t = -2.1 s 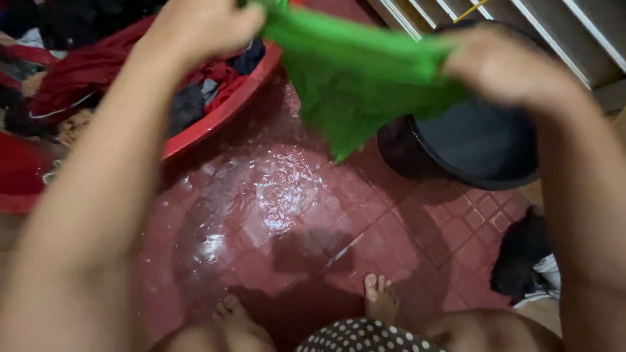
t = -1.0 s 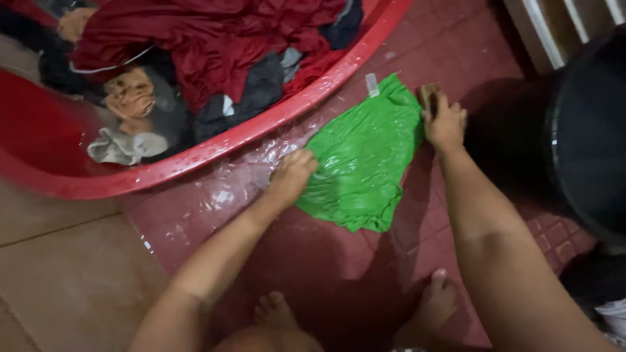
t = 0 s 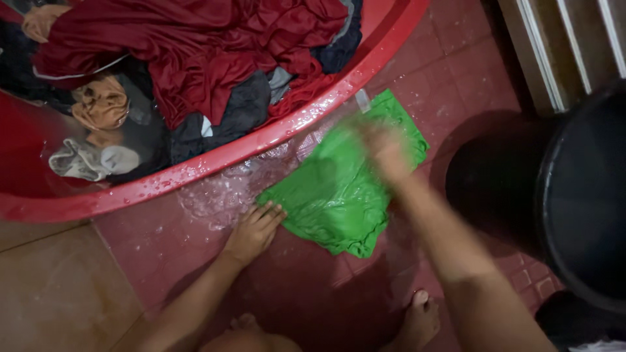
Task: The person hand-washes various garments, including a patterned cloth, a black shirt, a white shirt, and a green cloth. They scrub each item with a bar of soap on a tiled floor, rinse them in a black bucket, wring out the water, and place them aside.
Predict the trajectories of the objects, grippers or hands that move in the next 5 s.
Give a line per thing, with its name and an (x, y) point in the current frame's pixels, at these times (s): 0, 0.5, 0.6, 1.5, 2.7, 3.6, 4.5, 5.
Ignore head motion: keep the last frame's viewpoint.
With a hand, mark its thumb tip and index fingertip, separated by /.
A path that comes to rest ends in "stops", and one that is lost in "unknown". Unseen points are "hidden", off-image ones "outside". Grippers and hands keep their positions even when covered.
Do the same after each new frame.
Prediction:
green cloth (underwear): (342, 181) (345, 180) (351, 177) (322, 174) (312, 183) (334, 201) (344, 195) (309, 186)
wooden scrub brush: (367, 135) (398, 92) (325, 162) (309, 211) (424, 109) (416, 116) (309, 204) (284, 224)
left hand: (276, 225)/(286, 210) (276, 224)/(286, 208) (277, 222)/(287, 209) (289, 244)/(294, 231) (289, 254)/(285, 237) (264, 201)/(250, 189) (274, 227)/(270, 228) (292, 241)/(257, 197)
right hand: (359, 154)/(352, 138) (366, 127)/(362, 112) (355, 138)/(347, 129) (329, 214)/(328, 193) (419, 121)/(423, 101) (410, 135)/(431, 109) (336, 189)/(328, 175) (314, 220)/(308, 202)

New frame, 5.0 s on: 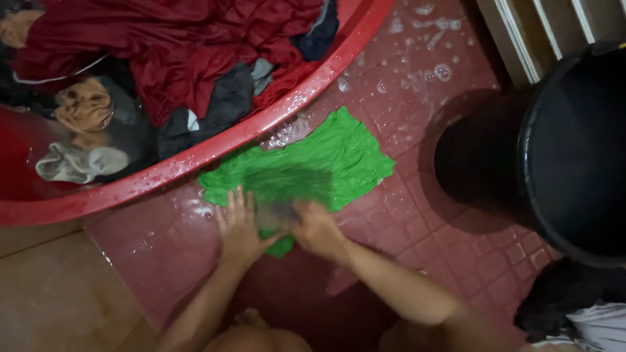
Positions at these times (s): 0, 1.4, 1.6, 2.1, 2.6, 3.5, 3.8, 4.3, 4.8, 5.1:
green cloth (underwear): (298, 174) (331, 162) (406, 180) (582, 147) (581, 167) (494, 110) (482, 122) (476, 159) (415, 91) (447, 93)
wooden scrub brush: (278, 215) (428, 128) stops
left hand: (285, 229)/(247, 187) (324, 197)/(332, 183) (421, 192)/(443, 169) (581, 152)/(588, 142) (613, 169)/outside (494, 90)/(504, 46) (505, 62)/(469, 80) (519, 119)/(509, 114) (426, 98)/(419, 92) (484, 94)/(477, 59)
right hand: (306, 208)/(299, 190) (334, 195)/(320, 171) (391, 183)/(393, 162) (567, 172)/(576, 147) (557, 182)/(579, 127) (517, 103)/(532, 51) (464, 132)/(444, 108) (468, 176)/(434, 160) (382, 120)/(382, 115) (411, 128)/(452, 81)

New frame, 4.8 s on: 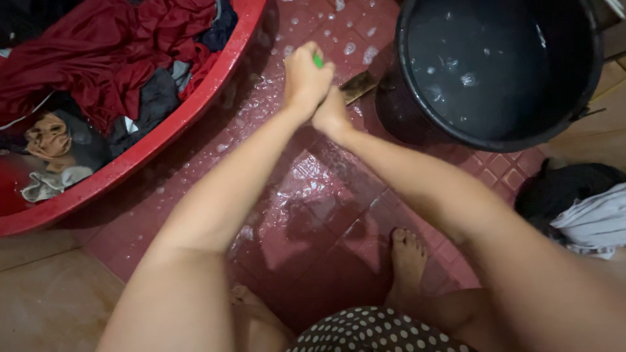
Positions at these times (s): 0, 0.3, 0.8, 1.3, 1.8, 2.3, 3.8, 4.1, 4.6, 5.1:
green cloth (underwear): (318, 64) (326, 51) (611, 100) outside outside hidden hidden hidden hidden hidden
black shirt: hidden hidden hidden hidden hidden outside outside outside (147, 5) (173, 11)
dark red garment: (108, 54) (108, 54) (108, 54) (108, 54) (108, 54) (74, 73) (26, 89) stops
left hand: (325, 64)/(318, 62) (347, 38)/(329, 15) (548, 124)/(590, 41) (600, 174)/outside (553, 115)/(597, 69) (191, 66)/(166, 35) outside (191, 15)/(194, 20) (115, 1)/(133, 3) (299, 8)/outside
right hand: (308, 99)/(308, 96) (317, 91)/(337, 43) outside outside outside (300, 57)/(278, 11) (266, 60)/(261, 20) (254, 51)/(245, 13) (256, 89)/(237, 54) (251, 38)/(260, 20)

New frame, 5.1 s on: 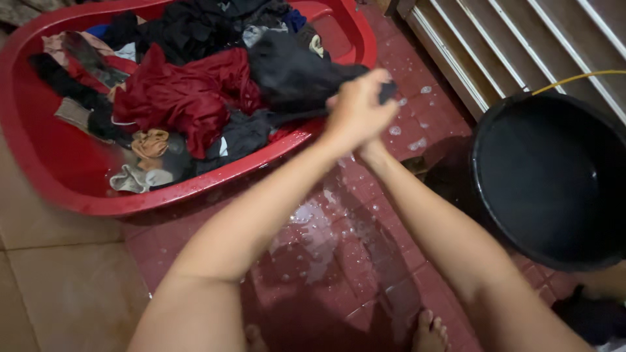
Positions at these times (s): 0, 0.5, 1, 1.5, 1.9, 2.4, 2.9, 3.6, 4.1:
wooden scrub brush: (413, 166) (413, 166) (413, 166) (413, 166) (413, 166) (413, 166) (413, 166) (400, 184) (323, 190)
black shirt: (298, 76) (426, 86) (499, 124) (459, 128) (336, 170) (308, 202) (327, 182) (326, 190) (316, 214)
left hand: (391, 99)/(384, 84) (352, 142)/(350, 99) (475, 186)/(467, 147) (336, 184)/(336, 172) (282, 223)/(273, 209) (245, 252)/(253, 237) (257, 261)/(254, 235) (293, 271)/(297, 257) (294, 281)/(300, 265)
right hand: (339, 107)/(348, 96) (526, 48)/(477, 47) outside (553, 103)/(540, 61) (386, 138)/(392, 104) (397, 169)/(389, 171) (391, 101)/(396, 75) (395, 186)/(415, 181) (329, 194)/(323, 194)

